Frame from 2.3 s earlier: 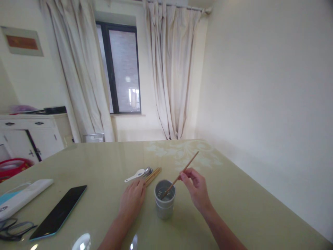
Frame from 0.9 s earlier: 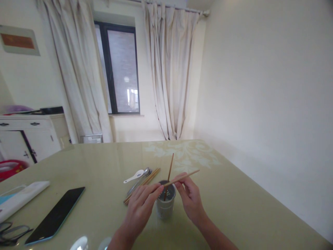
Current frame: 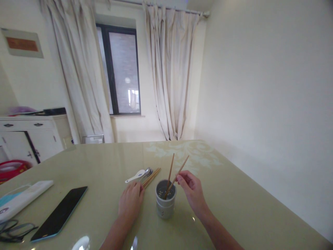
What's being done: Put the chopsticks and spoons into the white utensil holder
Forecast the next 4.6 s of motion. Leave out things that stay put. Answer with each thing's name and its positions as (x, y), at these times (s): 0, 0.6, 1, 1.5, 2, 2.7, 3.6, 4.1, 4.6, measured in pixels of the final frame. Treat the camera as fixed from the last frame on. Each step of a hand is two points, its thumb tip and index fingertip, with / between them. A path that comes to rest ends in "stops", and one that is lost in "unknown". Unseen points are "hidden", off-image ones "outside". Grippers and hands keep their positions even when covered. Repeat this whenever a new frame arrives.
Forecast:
wooden chopstick: (177, 176) (169, 177) stops
wooden chopstick: hidden (165, 179) (169, 180) (198, 166) (177, 179) (173, 176) stops
wooden chopstick: hidden hidden hidden hidden hidden (155, 183) (201, 165) (179, 174) (177, 173)
left hand: (141, 189)/(142, 192) (152, 187)/(155, 190) (156, 191)/(159, 192) (145, 186)/(147, 187) (142, 190)/(142, 190) (150, 186)/(153, 188) (141, 185)/(145, 184) (155, 186)/(158, 187) (160, 189)/(164, 191)
right hand: (178, 175)/(176, 178) (172, 178)/(169, 182) (170, 179)/(170, 184) (202, 163)/(200, 162) (181, 171)/(176, 174) (173, 177)/(174, 184) (207, 162)/(202, 162) (178, 175)/(174, 173) (174, 176)/(174, 172)

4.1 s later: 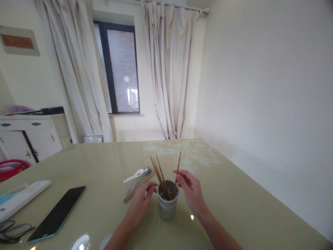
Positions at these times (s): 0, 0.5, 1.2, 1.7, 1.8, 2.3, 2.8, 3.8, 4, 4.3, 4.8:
wooden chopstick: hidden hidden hidden hidden hidden hidden (166, 182) (182, 173) (179, 174) (176, 174) (174, 174)
wooden chopstick: hidden hidden hidden hidden hidden hidden (140, 185) (148, 185) (149, 182) (151, 181) (160, 177)
left hand: (154, 185)/(157, 186) (159, 187)/(163, 190) (161, 191)/(166, 187) (139, 188)/(140, 188) (139, 188)/(141, 188) (140, 187)/(141, 189) (160, 190)/(161, 192) (142, 186)/(144, 189) (144, 184)/(146, 187) (148, 183)/(150, 185) (153, 184)/(156, 183)
right hand: (176, 174)/(173, 172) (173, 175)/(173, 170) (174, 173)/(171, 173) (175, 173)/(172, 174) (175, 173)/(173, 173) (176, 173)/(173, 173) (171, 176)/(170, 183) (183, 170)/(182, 168) (179, 172)/(177, 170) (175, 174)/(174, 173) (176, 172)/(174, 178)

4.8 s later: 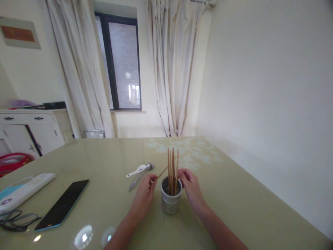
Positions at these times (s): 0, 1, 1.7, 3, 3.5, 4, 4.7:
metal spoon: (146, 172) (146, 172) (146, 172) (183, 174) (178, 180) (166, 170) (166, 170)
metal spoon: (144, 171) (144, 171) (144, 171) (144, 171) (144, 171) (149, 177) (178, 178)
wooden chopstick: (162, 173) (187, 168) (179, 171) (179, 168) (179, 168) hidden hidden
left hand: (155, 180)/(158, 179) (157, 182)/(162, 179) (138, 181)/(140, 183) (151, 180)/(154, 175) (139, 183)/(141, 177) (140, 183)/(142, 186) (157, 188)/(162, 184)
right hand: (178, 169)/(176, 175) (187, 166)/(184, 167) (178, 171)/(179, 170) (197, 168)/(193, 168) (180, 172)/(179, 172) (179, 173)/(177, 174) (189, 173)/(184, 173)

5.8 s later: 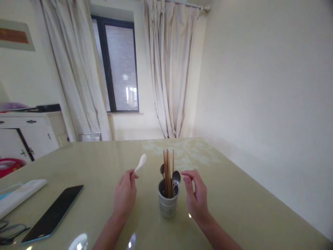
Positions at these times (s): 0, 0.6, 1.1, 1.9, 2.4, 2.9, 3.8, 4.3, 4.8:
white utensil holder: (168, 199) (168, 199) (168, 199) (165, 197) (174, 185) (200, 170) (204, 169) stops
white ceramic spoon: (140, 164) (176, 186) (180, 181) (208, 163) stops
left hand: (132, 175)/(135, 175) (155, 197)/(164, 187) (163, 199)/(155, 177) (170, 208)/(167, 183) (164, 205)/(164, 183) (164, 204)/(163, 186) unknown
right hand: (186, 177)/(180, 176) (185, 187)/(180, 172) (185, 178)/(180, 173) (176, 187)/(171, 181) (169, 184)/(176, 170) (194, 165)/(203, 159) (145, 218)/(145, 208) (148, 209)/(149, 207) (143, 204)/(140, 202)

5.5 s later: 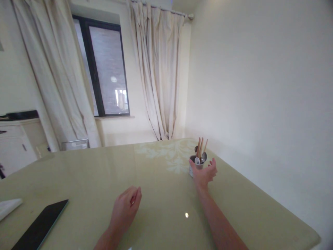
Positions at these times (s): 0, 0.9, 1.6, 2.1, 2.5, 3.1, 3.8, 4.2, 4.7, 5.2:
white utensil holder: (196, 166) (139, 192) (154, 203) (161, 213) (160, 215) (159, 216) (156, 224) stops
bunch of wooden chopsticks: (201, 149) (201, 149) (201, 149) (201, 149) (162, 182) stops
left hand: (140, 190)/(134, 204) (146, 195)/(139, 178) (159, 221)/(157, 188) (167, 244)/(168, 192) (167, 248)/(170, 196) (168, 247)/(171, 197) (167, 246)/(171, 203) (168, 246)/(171, 201) (168, 248)/(172, 202) (167, 249)/(168, 191)
right hand: (192, 158)/(214, 158) (147, 193)/(156, 169) (163, 172)/(159, 170) (174, 166)/(160, 176) (160, 178)/(160, 180) (159, 181)/(156, 180) (154, 194)/(157, 192) (156, 190)/(155, 193) (154, 203)/(152, 195) (154, 204)/(150, 203)

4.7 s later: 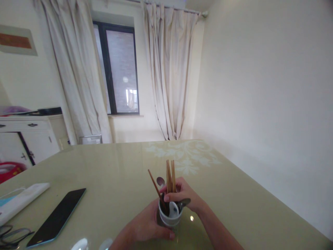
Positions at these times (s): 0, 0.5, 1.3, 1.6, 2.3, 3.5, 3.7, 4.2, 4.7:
bunch of wooden chopsticks: (171, 182) (174, 183) (172, 184) (169, 186) (173, 185) (182, 177) (178, 177) (169, 176) (165, 183)
left hand: (176, 246)/(180, 201) (175, 246)/(177, 190) (160, 206)/(171, 193) (164, 207)/(174, 196) (164, 209)/(173, 194) (142, 176)/(153, 185) (163, 185)/(166, 186) (157, 188)/(157, 191) (157, 193)/(158, 189)
right hand: (163, 200)/(161, 192) (163, 201)/(159, 199) (162, 205)/(159, 199) (162, 210)/(160, 203) (165, 200)/(161, 202) (183, 166)/(179, 170) (175, 167)/(171, 172) (177, 167)/(172, 167) (181, 165)/(178, 168)

